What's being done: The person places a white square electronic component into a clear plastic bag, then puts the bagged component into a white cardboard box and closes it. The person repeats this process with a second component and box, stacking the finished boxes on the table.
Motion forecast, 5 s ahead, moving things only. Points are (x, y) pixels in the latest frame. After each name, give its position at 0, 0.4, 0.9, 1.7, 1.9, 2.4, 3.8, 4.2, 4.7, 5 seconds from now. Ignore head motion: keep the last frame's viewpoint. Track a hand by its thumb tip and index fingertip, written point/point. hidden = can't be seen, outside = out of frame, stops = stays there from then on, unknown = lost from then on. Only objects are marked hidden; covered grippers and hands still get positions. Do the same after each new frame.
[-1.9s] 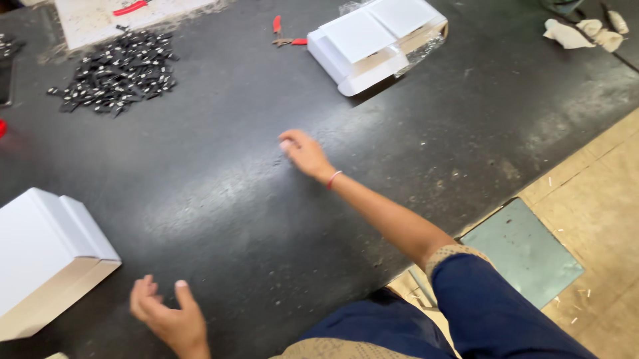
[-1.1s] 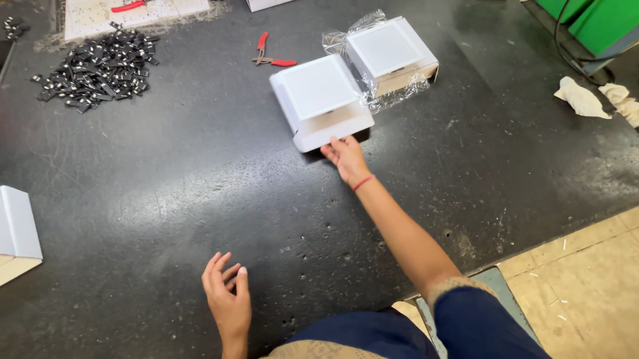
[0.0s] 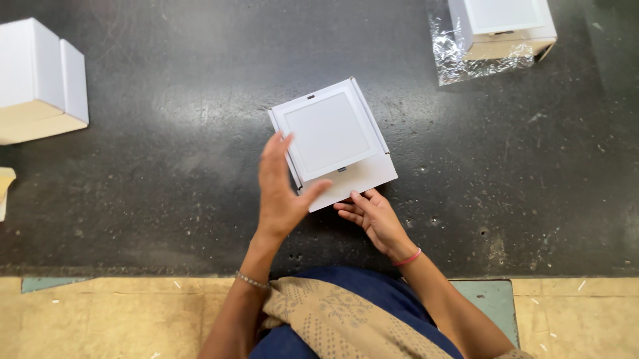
white cardboard box: (333, 147) (333, 145) (333, 142) (338, 117) (337, 120) (324, 100) (280, 55) (286, 58) stops
white square light panel: (329, 135) (328, 134) (220, 181) (206, 188) stops
white square light panel: (504, 12) (504, 12) (504, 12) (504, 12) (504, 12) (504, 12) outside (461, 51) (391, 170) (393, 170)
clear plastic bag: (464, 58) (464, 58) (464, 58) (464, 58) (464, 58) (464, 58) (462, 25) (430, 82) (388, 203) (394, 213)
left hand: (322, 182)/(284, 141) (296, 147)/(295, 148) (188, 200)/(189, 200) (325, 176)/(320, 168) (314, 182)/(312, 174) (292, 166)/(286, 161) (262, 129)/(255, 121) (285, 130)/(272, 114) (339, 163)/(336, 151) (344, 167)/(343, 159)
right hand: (357, 193)/(346, 190) (357, 192)/(348, 189) (363, 186)/(354, 188) (373, 60)/(357, 63) (342, 24)/(334, 25) (367, 50)/(366, 51) (503, 18)/(508, 21) (480, 80)/(479, 72) (421, 182)/(419, 174) (432, 193)/(434, 185)

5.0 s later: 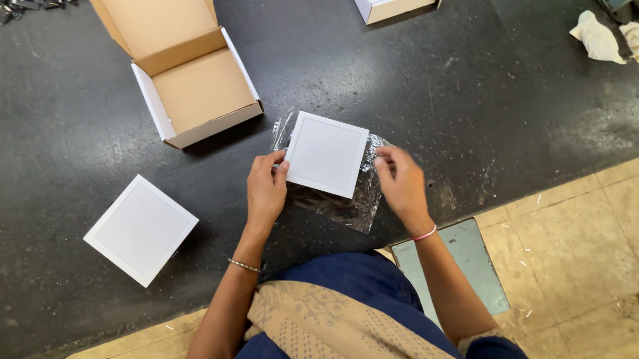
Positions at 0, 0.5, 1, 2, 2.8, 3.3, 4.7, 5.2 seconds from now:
white square light panel: (326, 154) (380, 144) (451, 154) (326, 268) (345, 212) (315, 194) (278, 152) (305, 231)
clear plastic bag: (334, 197) (316, 174) (317, 156) (298, 163) (287, 159) (283, 162) (287, 174) (302, 183)
left hand: (285, 163)/(282, 154) (327, 163)/(325, 153) (354, 189)/(346, 186) (292, 198)/(317, 181) (290, 211)/(320, 180) (298, 224)/(331, 187) (293, 168)/(288, 137) (302, 202)/(300, 181)
right hand: (377, 162)/(378, 154) (417, 156)/(418, 152) (482, 187)/(489, 184) (375, 296)/(382, 288) (365, 241)/(371, 236) (352, 220)/(340, 214) (310, 172)/(284, 152) (341, 166)/(332, 165)

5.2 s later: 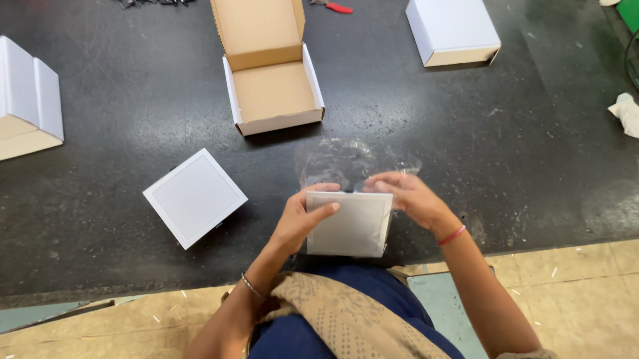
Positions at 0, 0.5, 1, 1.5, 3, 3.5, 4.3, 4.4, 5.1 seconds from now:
white square light panel: (347, 224) (347, 237) (346, 240) (351, 240) (346, 241) (354, 243) stops
clear plastic bag: (349, 184) (351, 218) (353, 220) (359, 223) (354, 222) (361, 227) (357, 230) stops
left hand: (337, 206)/(339, 188) (344, 196)/(337, 190) (345, 189)/(338, 183) (350, 204)/(350, 191) (343, 201)/(346, 195) (355, 195)/(353, 186) (349, 204)/(350, 198) (347, 206)/(349, 203) (326, 200)/(323, 181)
right hand: (379, 182)/(369, 180) (361, 210)/(349, 201) (362, 218)/(356, 212) (361, 213)/(361, 206) (355, 216)/(355, 211) (357, 212)/(349, 200) (350, 207)/(351, 201) (353, 207)/(352, 202) (355, 218)/(360, 207)

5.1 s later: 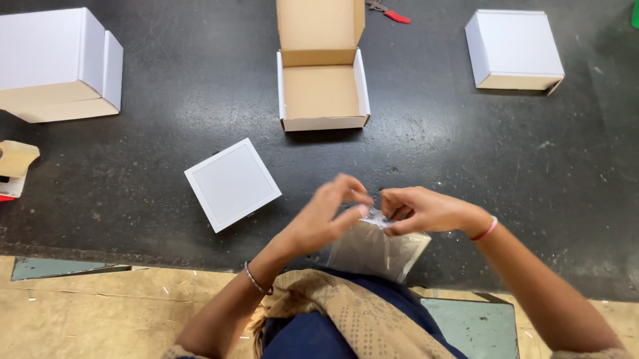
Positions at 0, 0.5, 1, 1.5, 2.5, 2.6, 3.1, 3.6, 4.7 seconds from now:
white cardboard box: (321, 68) (321, 68) (321, 68) (326, 61) (326, 95) (329, 100) (336, 89) (336, 83) (340, 83)
white square light panel: (377, 251) (318, 79) (322, 93) (323, 93) hidden hidden hidden hidden hidden
clear plastic bag: (377, 242) (315, 79) (322, 93) (325, 93) hidden hidden hidden hidden hidden
left hand: (359, 208)/(358, 189) (265, 150)/(256, 135) (262, 114)/(254, 100) (269, 1)/(278, 10) (301, 140)/(291, 99) (298, 132)/(279, 90) (293, 73)/(277, 60) (283, 32)/(281, 39) (303, 73)/(282, 29)
right hand: (384, 231)/(390, 221) (337, 102)/(337, 89) (339, 112)/(330, 108) outside/(370, 1) (367, 130)/(362, 97) (375, 129)/(373, 95) (396, 83)/(396, 57) (405, 44)/(402, 43) (391, 48)/(396, 28)

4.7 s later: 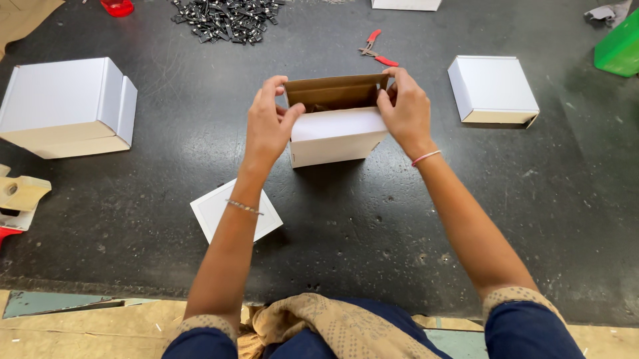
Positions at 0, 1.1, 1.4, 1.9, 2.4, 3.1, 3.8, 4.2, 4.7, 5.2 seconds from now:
white cardboard box: (337, 122) (334, 120) (332, 118) (334, 118) (336, 118) (341, 123) (342, 122) (342, 122) (343, 124) (344, 133)
left hand: (303, 113)/(285, 77) (287, 95)/(287, 78) (305, 138)/(286, 76) (310, 137)/(284, 78) (312, 133)/(286, 75) (314, 135)/(290, 82) (300, 99)/(295, 82) (302, 95)/(295, 84) (293, 125)/(291, 105) (296, 143)/(294, 137)
right hand: (383, 92)/(386, 75) (381, 86)/(385, 62) (377, 82)/(377, 63) (385, 77)/(377, 64) (389, 76)/(381, 73) (390, 96)/(390, 76) (391, 96)/(390, 77) (392, 96)/(391, 78) (392, 96)/(391, 78) (389, 93)/(384, 78)

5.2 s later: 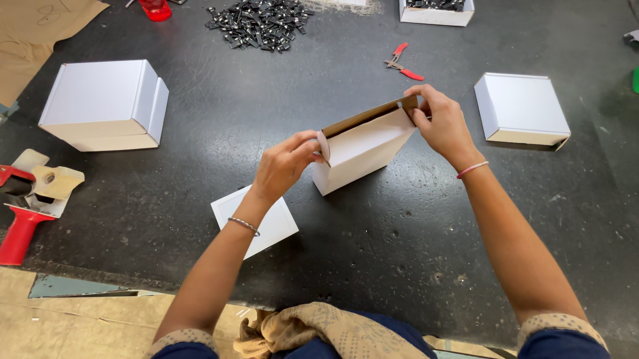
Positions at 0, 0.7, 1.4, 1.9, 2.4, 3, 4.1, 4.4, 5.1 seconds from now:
white cardboard box: (365, 146) (367, 154) (376, 158) (369, 154) (368, 152) (374, 156) (69, 58) (91, 79) (93, 82)
left hand: (318, 153)/(316, 147) (325, 173)/(335, 171) (338, 189)/(351, 184) (318, 168)/(320, 163) (323, 148)/(316, 126) (344, 164)/(330, 148) (15, 100)/(1, 88) (46, 108)/(45, 105) (18, 90)/(62, 90)
right hand: (414, 109)/(409, 94) (419, 112)/(411, 98) (424, 118)/(415, 104) (425, 122)/(419, 106) (427, 133)/(422, 112) (467, 139)/(447, 138) (124, 53)/(135, 58) (137, 80)/(151, 83) (155, 111)/(163, 118)

